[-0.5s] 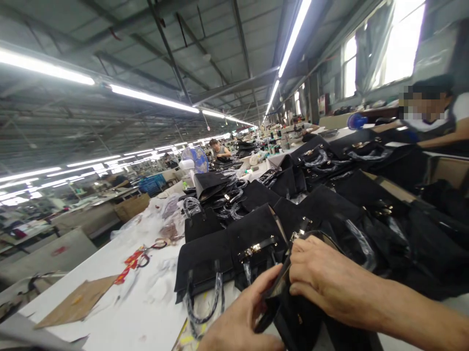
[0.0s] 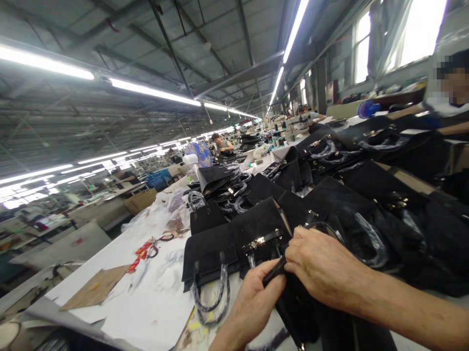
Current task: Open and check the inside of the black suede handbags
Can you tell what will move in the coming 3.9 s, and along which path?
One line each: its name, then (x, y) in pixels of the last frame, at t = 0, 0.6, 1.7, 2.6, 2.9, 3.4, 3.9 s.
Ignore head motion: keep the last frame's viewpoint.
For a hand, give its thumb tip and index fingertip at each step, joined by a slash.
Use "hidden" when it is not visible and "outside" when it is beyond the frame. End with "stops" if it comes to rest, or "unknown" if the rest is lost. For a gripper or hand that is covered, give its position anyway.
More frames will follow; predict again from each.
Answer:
black suede handbag: (322, 312) (322, 315) (321, 293) (327, 278) (329, 278) (327, 279) (340, 283)
left hand: (287, 275)/(293, 261) (286, 272)/(292, 262) (280, 262)/(286, 256) (301, 249)/(297, 260) (303, 250)/(311, 248) (313, 242)/(305, 239) (319, 240)/(327, 235)
right hand: (289, 263)/(297, 276) (286, 260)/(294, 273) (304, 234)/(312, 244) (319, 228)/(323, 236) (317, 228)/(324, 234) (317, 226)/(323, 233) (331, 224)/(339, 233)

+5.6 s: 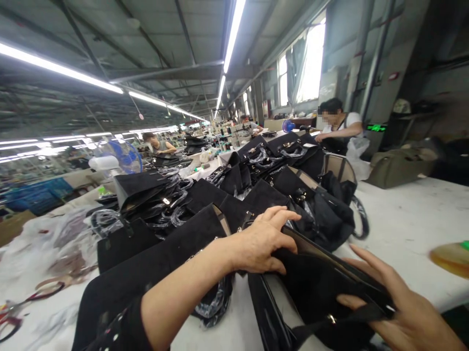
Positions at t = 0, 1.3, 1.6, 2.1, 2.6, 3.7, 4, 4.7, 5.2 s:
black suede handbag: (315, 292) (293, 273) (293, 272) (292, 268) (290, 267) (293, 261) (299, 261) stops
left hand: (284, 269)/(295, 256) (286, 223)/(280, 225) (286, 222)/(279, 225) (282, 220)/(277, 224) (280, 219)/(275, 222) (263, 219)/(263, 221) (250, 238)/(258, 223) (265, 232)/(264, 228) (262, 234)/(262, 230)

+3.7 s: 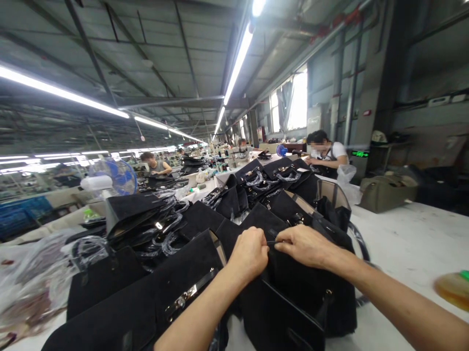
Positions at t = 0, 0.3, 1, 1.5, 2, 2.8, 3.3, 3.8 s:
black suede handbag: (297, 297) (304, 297) (308, 298) (305, 301) (302, 302) (300, 303) (295, 301) (294, 304)
left hand: (263, 248)/(264, 250) (251, 270)/(258, 252) (266, 263)/(264, 258) (263, 265)/(263, 260) (263, 270)/(261, 260) (258, 276)/(260, 262) (250, 279)/(258, 267) (253, 275)/(257, 266)
right hand: (278, 245)/(287, 253) (295, 256)/(309, 262) (285, 259)/(285, 263) (282, 258)/(285, 259) (274, 259)/(278, 260) (268, 263)/(273, 264) (273, 272)/(272, 268) (274, 267)/(279, 264)

